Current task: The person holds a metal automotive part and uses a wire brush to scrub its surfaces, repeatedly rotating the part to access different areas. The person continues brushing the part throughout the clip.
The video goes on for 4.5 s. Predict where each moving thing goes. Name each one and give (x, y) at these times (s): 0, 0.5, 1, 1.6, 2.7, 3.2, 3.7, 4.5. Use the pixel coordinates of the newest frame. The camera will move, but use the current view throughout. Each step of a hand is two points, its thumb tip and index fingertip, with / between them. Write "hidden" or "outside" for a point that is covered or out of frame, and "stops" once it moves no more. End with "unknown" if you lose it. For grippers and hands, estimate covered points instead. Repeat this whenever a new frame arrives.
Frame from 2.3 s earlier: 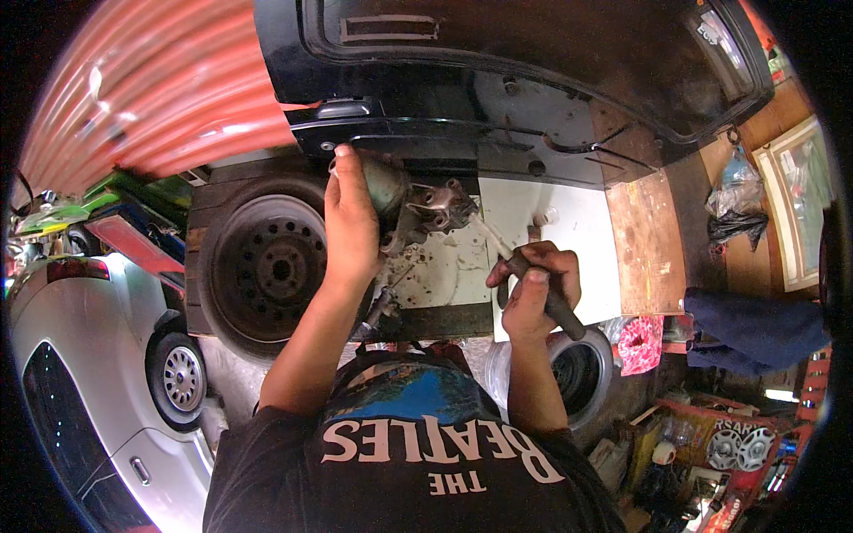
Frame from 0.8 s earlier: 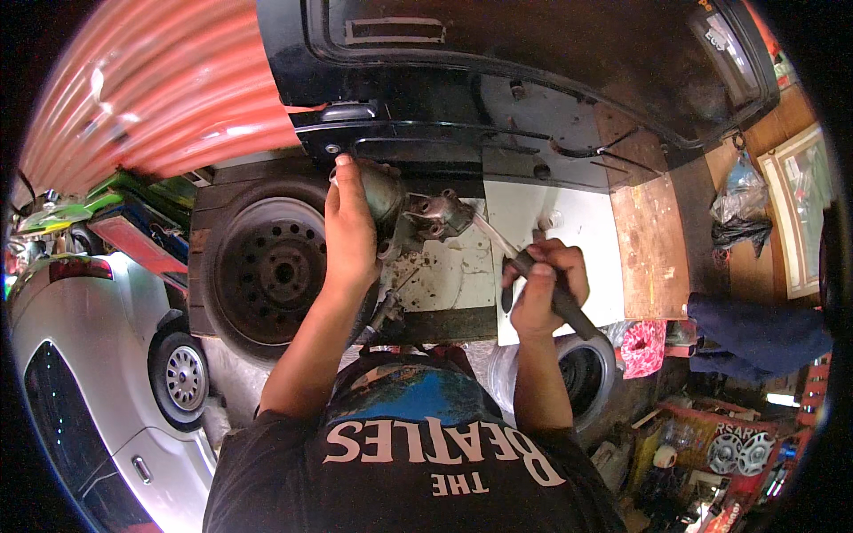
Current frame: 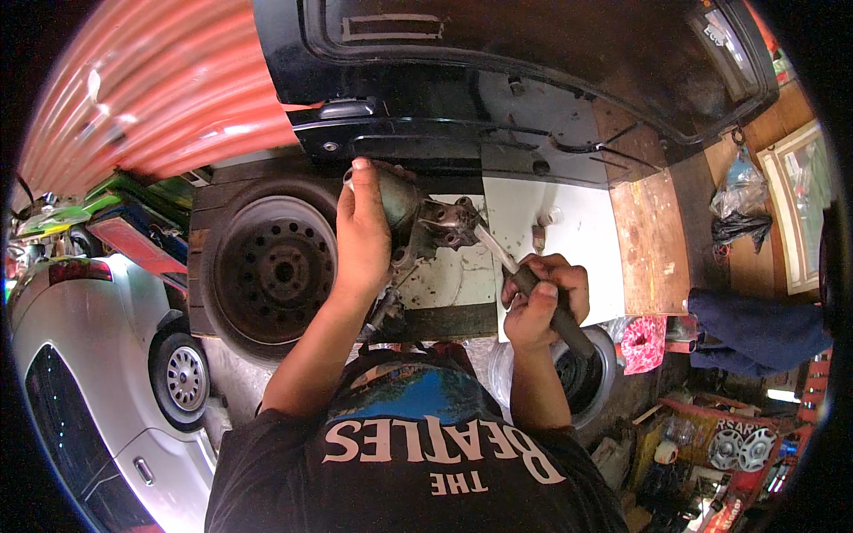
metal starter motor housing: (413, 213) (404, 207) (386, 204) (399, 208) (407, 214) (399, 216) (392, 215) (428, 229)
wire brush with dark handle: (528, 280) (535, 277) (523, 270) (508, 286) (523, 296) (528, 280) (533, 282) (525, 230)
left hand: (354, 160)/(395, 170) (338, 153)/(382, 156) (321, 150)/(366, 156) (337, 153)/(382, 162) (348, 163)/(383, 172) (356, 178)/(370, 176) (334, 170)/(361, 170) (343, 180)/(375, 165)
right hand: (541, 286)/(533, 274) (548, 277)/(547, 271) (537, 265)/(535, 260) (514, 279)/(524, 274) (535, 293)/(541, 286) (533, 281)/(543, 277) (548, 278)/(551, 279) (491, 231)/(517, 205)

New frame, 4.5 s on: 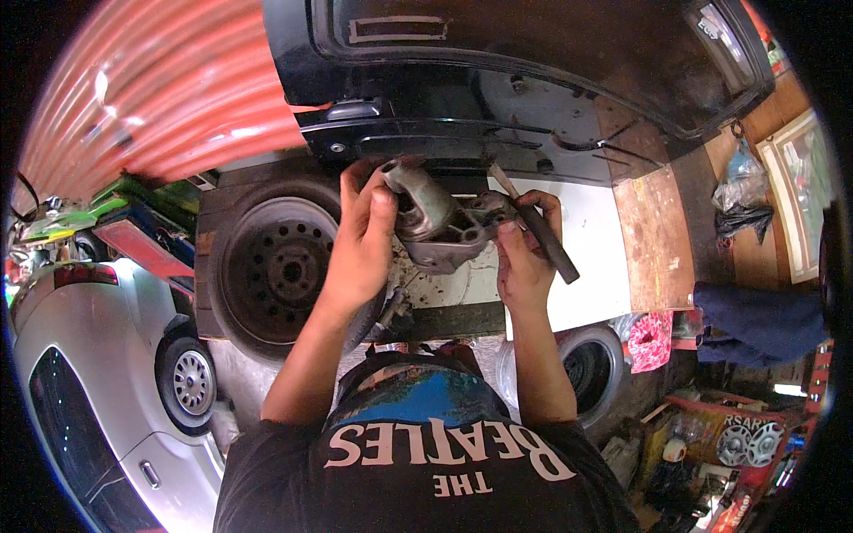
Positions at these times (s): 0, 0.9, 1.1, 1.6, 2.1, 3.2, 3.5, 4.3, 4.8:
metal starter motor housing: (437, 221) (408, 226) (402, 225) (399, 236) (403, 234) (407, 231) (411, 225) (432, 230) (429, 235)
wire brush with dark handle: (530, 221) (509, 309) (505, 316) (489, 307) (493, 315) (500, 309) (524, 302) (489, 313) (484, 326)
left hand: (355, 173)/(384, 161) (351, 197)/(393, 189) (332, 207)/(384, 188) (351, 238)/(387, 204) (361, 242)/(391, 197) (384, 237)/(388, 200) (393, 227)/(393, 193) (363, 218)/(416, 197) (352, 208)/(416, 204)
right hand: (498, 222)/(522, 198) (490, 314)/(520, 289) (479, 325)/(517, 295) (470, 308)/(496, 287) (472, 318)/(499, 299) (481, 305)/(503, 296) (519, 297)/(528, 288) (464, 312)/(495, 295) (459, 323)/(492, 302)

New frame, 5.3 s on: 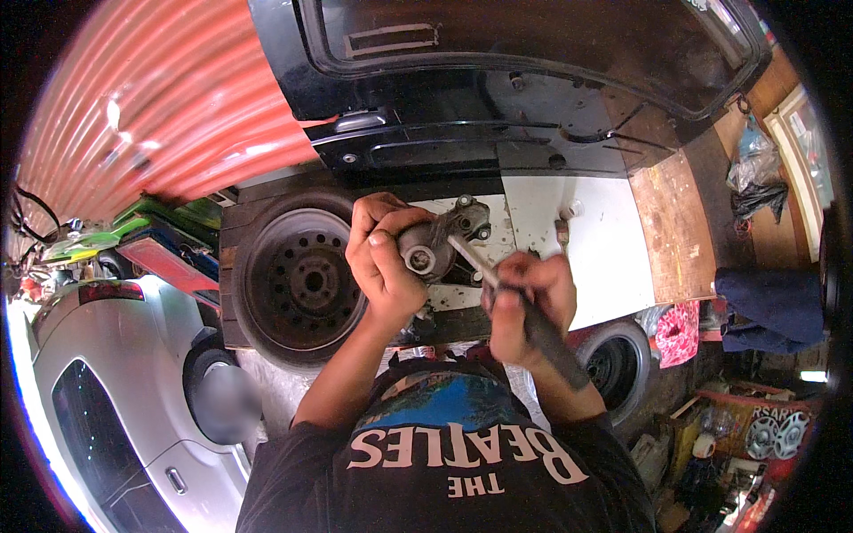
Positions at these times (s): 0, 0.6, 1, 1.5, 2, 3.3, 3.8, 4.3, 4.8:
metal starter motor housing: (435, 245) (440, 251) (439, 250) (439, 245) (430, 234) (447, 214) (444, 208) (418, 227) (408, 235)
wire brush with dark handle: (509, 294) (516, 324) (521, 312) (514, 332) (514, 303) (510, 232) (514, 269) (492, 279) (488, 279)
left hand: (382, 229)/(423, 216) (394, 253)/(432, 222) (397, 252)/(431, 223) (398, 245)/(431, 217) (390, 229)/(424, 209) (393, 175)/(404, 154) (443, 218)/(400, 178) (374, 220)/(416, 208) (356, 222)/(396, 205)
right hand: (484, 303)/(512, 281) (506, 326)/(531, 301) (511, 314)/(532, 293) (505, 324)/(531, 303) (525, 315)/(524, 288) (483, 232)/(497, 219) (499, 230)/(483, 220) (476, 288)/(491, 263) (470, 296)/(480, 275)

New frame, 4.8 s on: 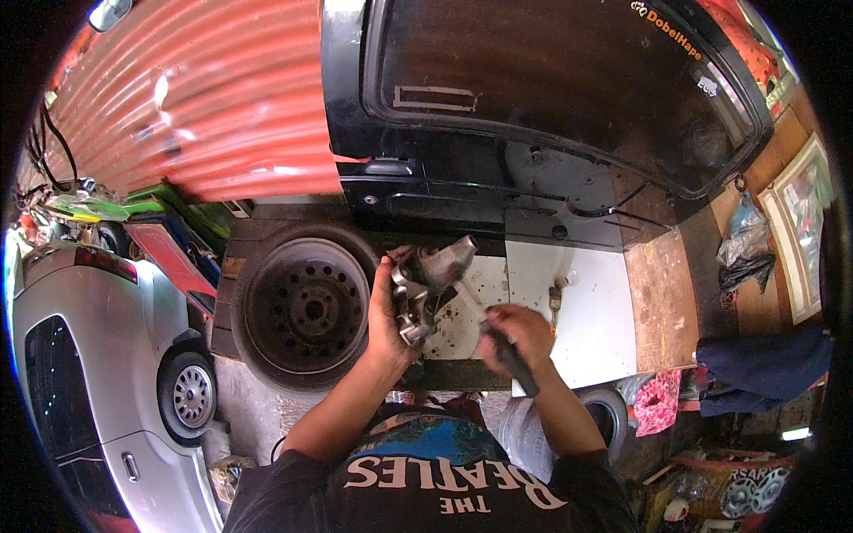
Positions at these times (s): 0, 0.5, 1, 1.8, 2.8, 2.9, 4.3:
metal starter motor housing: (425, 280) (425, 278) (423, 281) (428, 280) (458, 268) (458, 267) (430, 268)
wire brush with dark handle: (490, 329) (506, 311) (506, 308) (472, 338) (526, 262) (526, 262) (516, 321)
left hand: (382, 260)/(417, 251) (382, 259)/(404, 246) (385, 265)/(397, 250) (380, 263)/(420, 257) (406, 277)/(419, 241) (421, 286)/(420, 240) (384, 258)/(432, 244)
right hand: (473, 343)/(485, 325) (481, 313)/(495, 298) (492, 310)/(509, 295) (463, 339)/(469, 320) (483, 269)/(508, 245) (484, 268)/(508, 246) (492, 331)/(508, 315)

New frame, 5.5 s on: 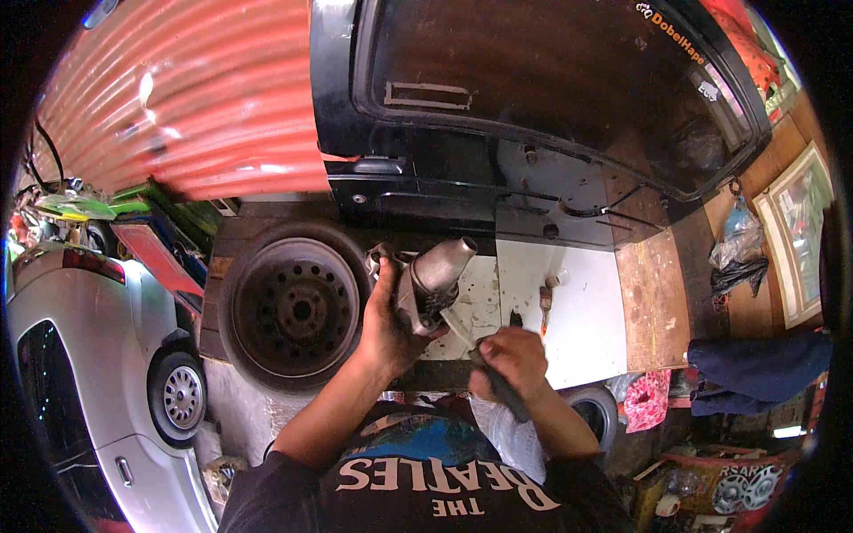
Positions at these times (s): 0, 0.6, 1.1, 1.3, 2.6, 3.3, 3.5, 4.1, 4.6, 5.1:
metal starter motor housing: (424, 281) (424, 283) (425, 278) (428, 281) (436, 290) (443, 293) (441, 290) (440, 308) (456, 333) (460, 335)
wire brush with dark handle: (478, 356) (492, 355) (483, 363) (504, 362) (533, 318) (539, 334) (533, 356) (500, 364) (526, 361) (543, 359)
left hand: (378, 258)/(436, 261) (375, 258)/(440, 261) (413, 291)/(425, 277) (411, 293)/(419, 278) (425, 310)/(416, 277) (442, 314)/(413, 260) (441, 315)/(411, 255) (459, 347)/(412, 268) (470, 368)/(432, 297) (464, 366)/(438, 314)
right hand: (472, 361)/(486, 346) (480, 375)/(495, 351) (490, 352)/(501, 337) (481, 365)/(498, 347) (508, 344)/(528, 322) (526, 356)/(539, 342) (524, 357)/(542, 337) (512, 358)/(523, 336) (519, 370)/(538, 354) (513, 393)/(528, 381)

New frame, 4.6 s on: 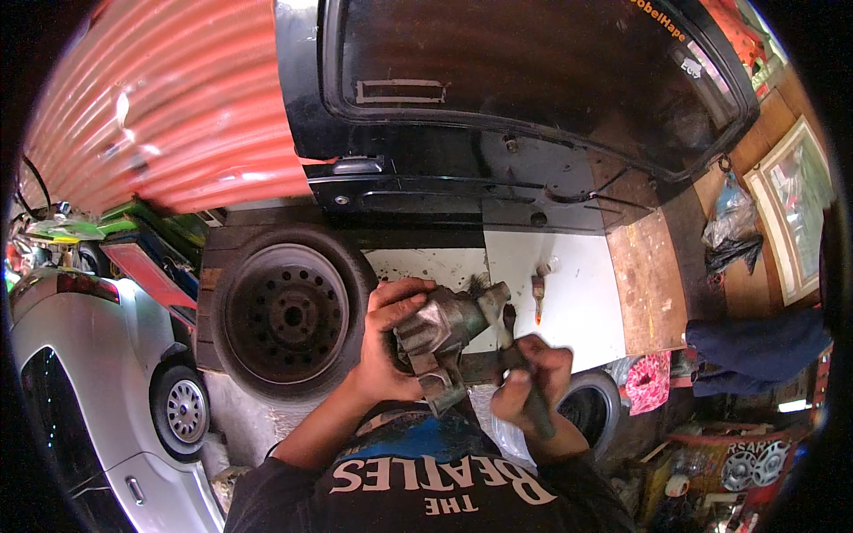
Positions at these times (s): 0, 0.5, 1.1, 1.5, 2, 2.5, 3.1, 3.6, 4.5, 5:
metal starter motor housing: (440, 333) (443, 335) (432, 331) (431, 328) (436, 333) (441, 336) (432, 340) (430, 351) (413, 317) (424, 320)
wire brush with dark handle: (514, 357) (533, 353) (507, 387) (492, 391) (523, 370) (530, 366) (530, 349) (563, 360) (569, 371) (565, 372)
left hand: (457, 367)/(411, 299) (451, 365)/(418, 316) (443, 357)/(393, 314) (451, 357)/(406, 316) (448, 373)/(416, 328) (445, 383)/(425, 340) (440, 378)/(420, 349) (446, 388)/(396, 314) (380, 313)/(396, 276) (389, 291)/(431, 287)
right hand: (507, 366)/(527, 349) (504, 389)/(519, 376) (509, 378)/(516, 361) (502, 376)/(518, 362) (506, 373)/(521, 355) (516, 380)/(533, 356) (513, 379)/(536, 354) (564, 369)/(576, 333) (564, 375)/(574, 345) (561, 375)/(571, 344)

